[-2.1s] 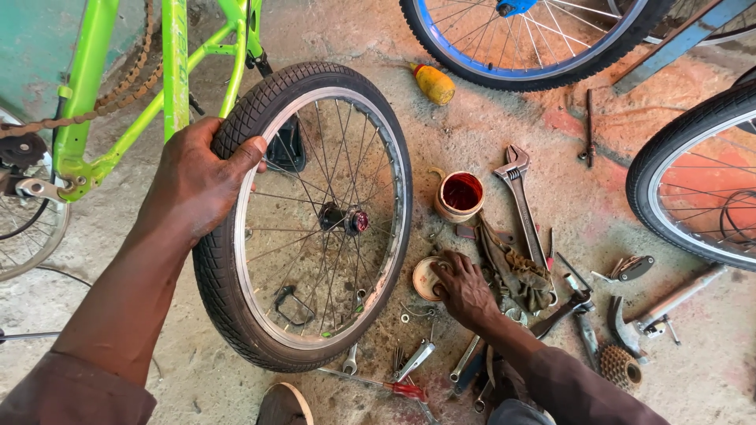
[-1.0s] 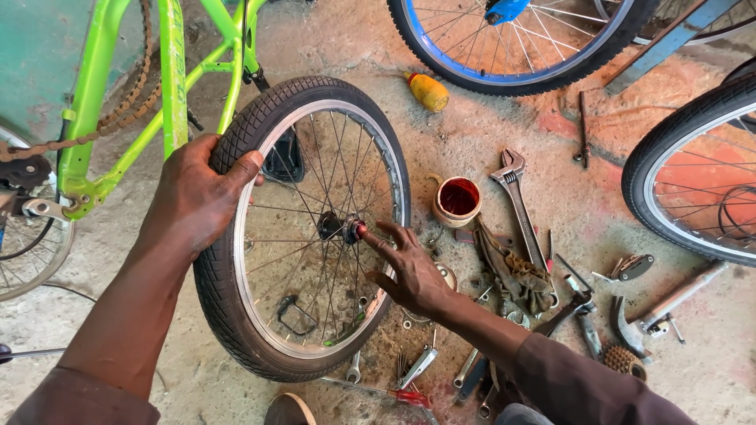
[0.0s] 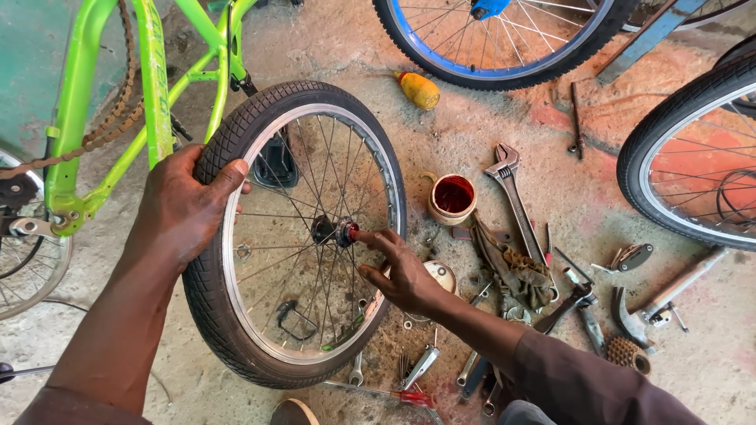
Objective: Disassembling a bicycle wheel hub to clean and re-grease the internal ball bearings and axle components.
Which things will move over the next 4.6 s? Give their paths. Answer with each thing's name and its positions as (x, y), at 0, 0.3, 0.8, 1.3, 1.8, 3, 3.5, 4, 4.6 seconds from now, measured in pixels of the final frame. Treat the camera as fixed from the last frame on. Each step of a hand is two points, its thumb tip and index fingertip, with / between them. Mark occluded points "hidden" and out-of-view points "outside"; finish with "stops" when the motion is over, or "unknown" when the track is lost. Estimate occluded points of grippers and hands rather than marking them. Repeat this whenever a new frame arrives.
left hand: (239, 170)/(235, 172) (238, 170)/(235, 172) (239, 169)/(235, 171) (239, 170)/(236, 174) (240, 171)/(237, 175) (237, 169)/(233, 172) (238, 169)/(235, 169) (237, 170)/(234, 170) (241, 159)/(254, 161)
right hand: (359, 268)/(352, 236) (362, 270)/(354, 240) (365, 265)/(358, 238) (365, 263)/(356, 226) (364, 265)/(357, 241) (364, 265)/(350, 232) (368, 268)/(357, 230) (367, 259)/(355, 235) (384, 261)/(391, 236)

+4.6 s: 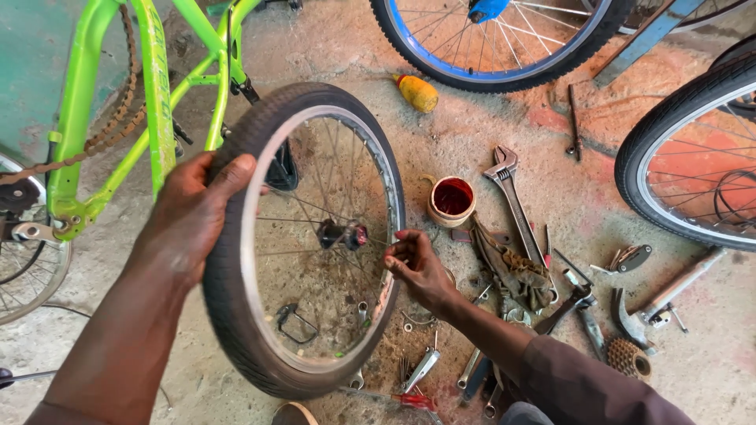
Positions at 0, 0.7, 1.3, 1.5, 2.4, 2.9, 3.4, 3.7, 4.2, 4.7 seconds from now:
bicycle wheel with black tire and silver rim: (305, 240) (316, 248) (317, 224) (318, 225) (302, 222) (297, 221) stops
left hand: (244, 162)/(256, 164) (266, 203)/(210, 140) (237, 189)/(207, 134) (241, 191)/(210, 135) (229, 190)/(201, 134) (227, 185)/(194, 132) stops
right hand: (385, 264)/(391, 238) (358, 294)/(361, 256) (371, 308)/(374, 265) (371, 302)/(378, 256) (453, 285)/(444, 280) (444, 283)/(431, 268) (439, 290)/(436, 273) (437, 287)/(431, 273) (438, 286)/(430, 273) (430, 288)/(436, 280)

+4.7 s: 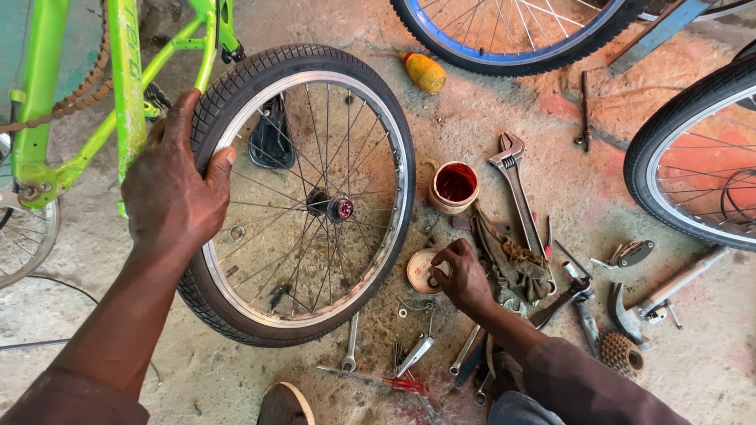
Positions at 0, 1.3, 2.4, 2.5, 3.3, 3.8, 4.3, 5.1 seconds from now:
right hand: (432, 271)/(438, 264) (354, 240)/(351, 211) (428, 208)/(454, 181) (431, 204)/(451, 180) (413, 210)/(436, 179) (353, 257)/(353, 217) (356, 260)/(348, 219) (348, 253)/(360, 200)

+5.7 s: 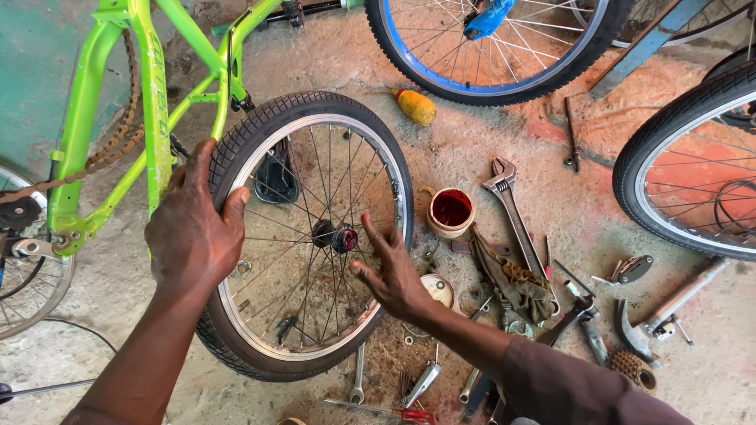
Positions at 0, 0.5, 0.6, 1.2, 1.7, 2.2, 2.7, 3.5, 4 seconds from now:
right hand: (352, 262)/(362, 215) (339, 291)/(352, 235) (342, 298)/(345, 239) (358, 281)/(356, 237) (371, 275)/(357, 243) (359, 293)/(357, 248) (343, 303)/(354, 240) (339, 308)/(352, 240) (513, 287)/(517, 269)

